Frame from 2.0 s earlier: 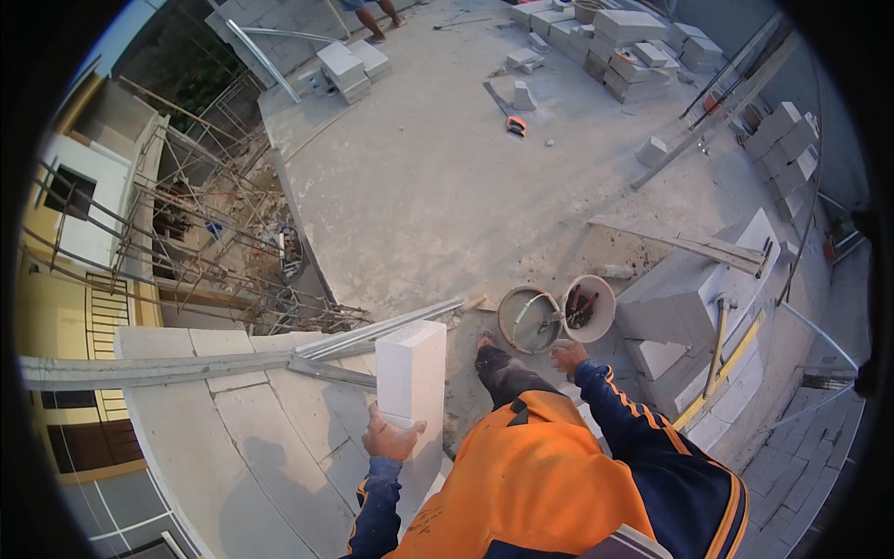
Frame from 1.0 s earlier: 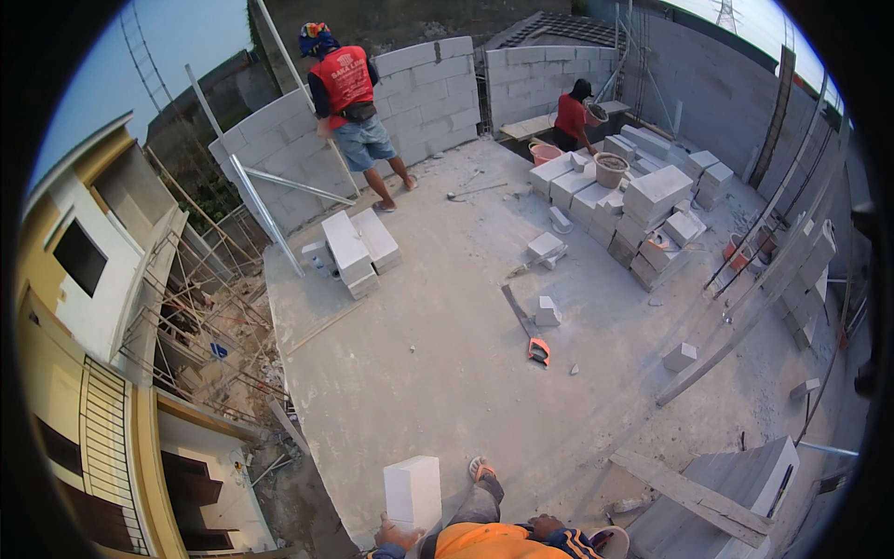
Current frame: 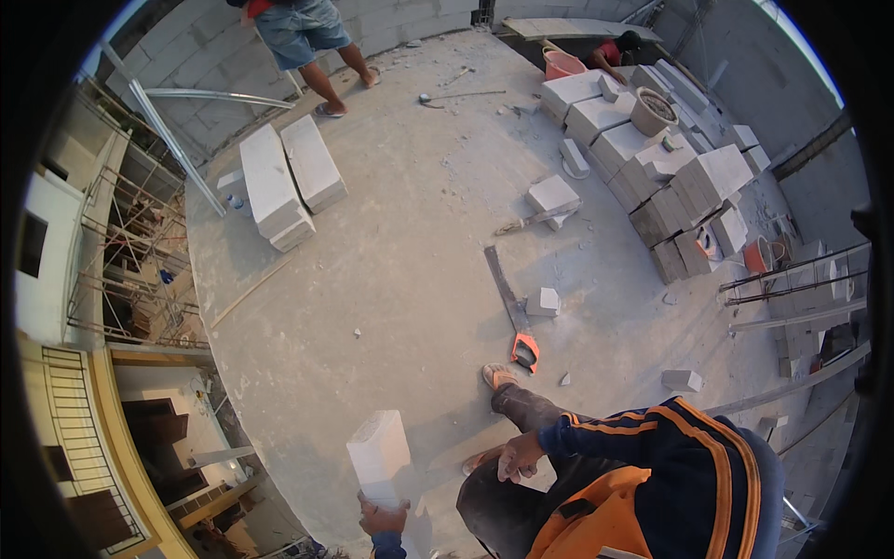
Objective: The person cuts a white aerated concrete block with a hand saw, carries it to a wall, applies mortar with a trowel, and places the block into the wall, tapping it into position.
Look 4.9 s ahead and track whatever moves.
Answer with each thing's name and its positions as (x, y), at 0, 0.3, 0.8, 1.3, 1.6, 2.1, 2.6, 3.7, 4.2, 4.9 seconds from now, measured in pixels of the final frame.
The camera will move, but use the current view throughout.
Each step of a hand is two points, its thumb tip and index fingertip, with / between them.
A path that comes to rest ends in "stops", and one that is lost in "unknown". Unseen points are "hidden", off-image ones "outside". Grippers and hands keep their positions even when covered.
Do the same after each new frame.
white aerated concrete block: (381, 461) (402, 410) (401, 391) (402, 391) (395, 374) (396, 384) (397, 395) stops
machete with a pale handle: (539, 218) (539, 218) (539, 218) (546, 215) (539, 225) (527, 268) (424, 316) (380, 356) (394, 357) (378, 347)
left hand: (407, 503)/(366, 489) (417, 443)/(383, 431) (413, 418)/(381, 406) (414, 415)/(381, 404) (410, 404)/(373, 399) (406, 382)/(374, 374) (410, 393)/(382, 387) (404, 395)/(375, 389) (410, 395)/(384, 389) (412, 397)/(385, 390)
right hand: (507, 467)/(501, 473) (515, 279)/(515, 284) (502, 212)/(511, 214) (509, 221)/(520, 220) (514, 243)/(532, 238) (511, 295)/(505, 294) (444, 338)/(446, 333) (421, 364)/(419, 352) (428, 363)/(428, 353) (428, 365)/(428, 353)

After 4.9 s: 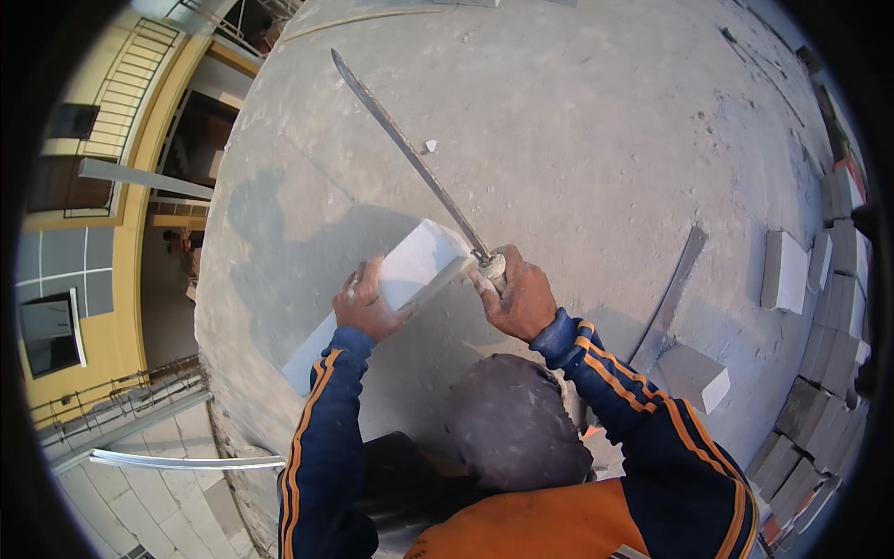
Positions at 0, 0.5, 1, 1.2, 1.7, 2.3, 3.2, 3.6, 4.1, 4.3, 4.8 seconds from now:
machete with a pale handle: (426, 175) (432, 215) (418, 206) (418, 199) (429, 217) (422, 180) (432, 217) (432, 207) (437, 226) (423, 192) (410, 196)

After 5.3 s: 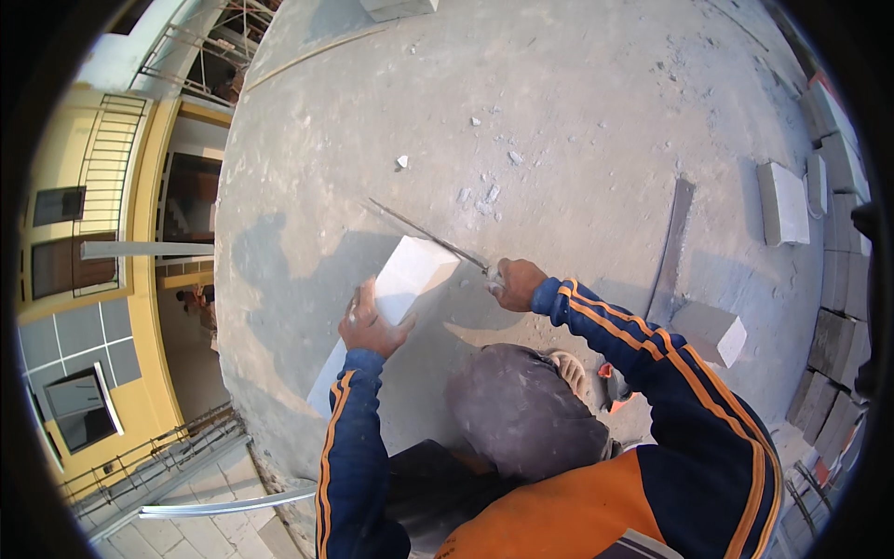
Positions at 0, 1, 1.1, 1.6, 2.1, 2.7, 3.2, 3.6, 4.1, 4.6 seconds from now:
white aerated concrete block: (393, 300) (394, 306) (404, 321) (436, 346) (442, 340) (450, 350) (410, 326) (398, 323) stops
machete with a pale handle: (434, 239) (440, 230) (457, 218) (489, 233) (462, 251) (523, 243) (480, 226) (424, 224) (399, 225) (387, 182)
left hand: (409, 316)/(373, 279) (413, 318)/(377, 282) (426, 329)/(391, 296) (479, 352)/(475, 328) (465, 337)/(416, 301) (438, 353)/(416, 319) (410, 367)/(370, 335) (400, 357)/(366, 326) stops
right hand: (484, 290)/(500, 276) (484, 282)/(500, 274) (486, 282)/(500, 281) (514, 309)/(533, 303) (516, 312)/(532, 297) (534, 331)/(551, 314) (525, 326)/(538, 303) (494, 311)/(506, 285) (486, 311)/(497, 282) (477, 301)/(490, 274)

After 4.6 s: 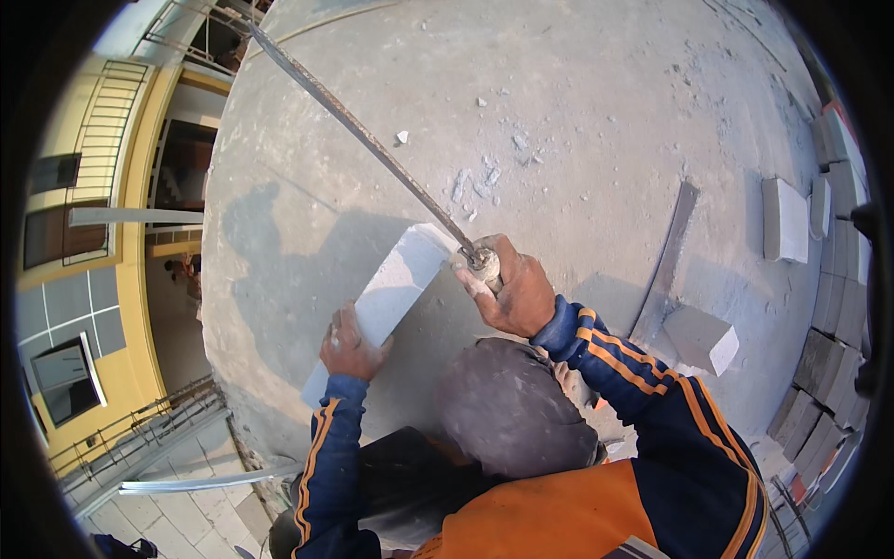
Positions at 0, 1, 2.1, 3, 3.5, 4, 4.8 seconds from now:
white aerated concrete block: (386, 303) (382, 308) (384, 303) (407, 313) (410, 317) stops
machete with a pale handle: (384, 155) (392, 199) (410, 227) (461, 248) (437, 216) (465, 248) (452, 236)
left hand: (387, 338)/(350, 304) (385, 344)/(353, 310) (383, 338)/(351, 304) (434, 336)/(399, 299) (437, 334)/(403, 303) (412, 326)/(408, 304) (413, 328)/(409, 308)
right hand: (469, 286)/(484, 258) (467, 288)/(483, 264) (478, 296)/(490, 274) (499, 309)/(514, 290) (504, 304)/(516, 287) (514, 308)/(524, 291) (514, 308)/(524, 293)

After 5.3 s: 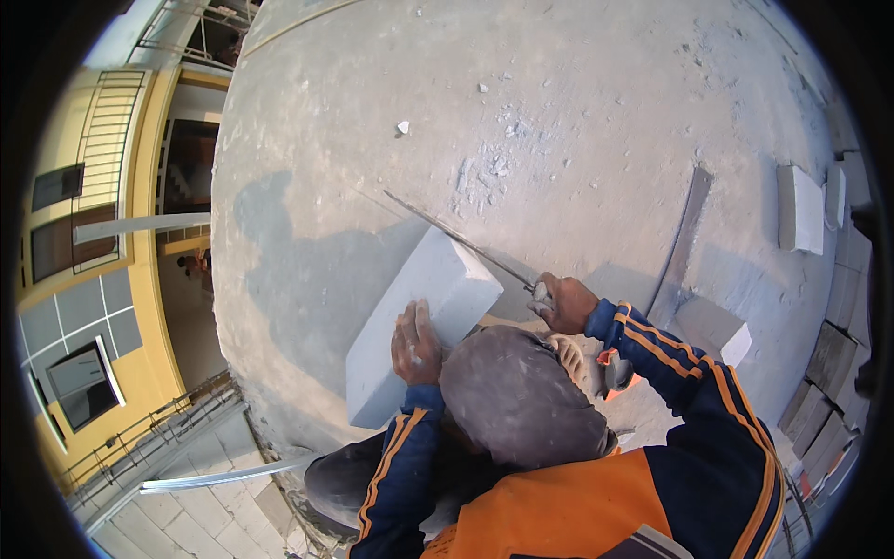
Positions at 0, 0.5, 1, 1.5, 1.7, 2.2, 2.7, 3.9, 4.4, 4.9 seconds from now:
machete with a pale handle: (467, 245) (459, 240) (465, 250) (473, 245) (463, 227) (465, 221) (470, 233) (464, 234) (456, 236) (437, 242)
left hand: (424, 321)/(419, 301) (438, 322)/(425, 302) (451, 320)/(423, 305) (462, 328)/(430, 311) (462, 329)/(432, 310) (461, 327)/(432, 310) (458, 327)/(432, 309) (430, 320)/(414, 297) (436, 322)/(414, 297) (439, 324)/(406, 290)
right hand: (530, 313)/(537, 288) (526, 308)/(533, 288) (526, 319)/(533, 298) (523, 304)/(534, 288) (525, 306)/(535, 289) (524, 303)/(533, 286) (526, 311)/(536, 296) (521, 300)/(530, 281) (514, 303)/(522, 286) (516, 311)/(523, 289)

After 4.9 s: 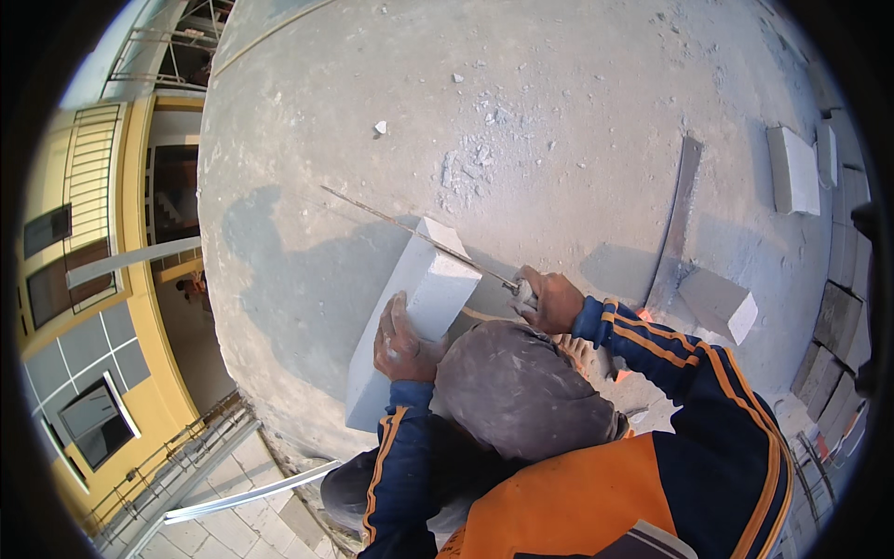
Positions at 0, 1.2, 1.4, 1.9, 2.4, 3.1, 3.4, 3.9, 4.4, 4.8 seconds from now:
white aerated concrete block: (412, 314) (386, 281) (374, 282) (361, 304) (309, 501) hidden outside outside outside outside
machete with a pale handle: (427, 240) (448, 225) (444, 222) (529, 208) (391, 346) hidden hidden hidden hidden hidden
left hand: (438, 324)/(400, 294) (396, 303)/(355, 265) (380, 290)/(343, 250) (387, 291)/(355, 239) (324, 505)/(288, 487) unknown
right hand: (515, 302)/(520, 278) (503, 284)/(512, 266) (511, 283)/(520, 266) (583, 261)/(587, 235) (452, 353)/(401, 307) unknown

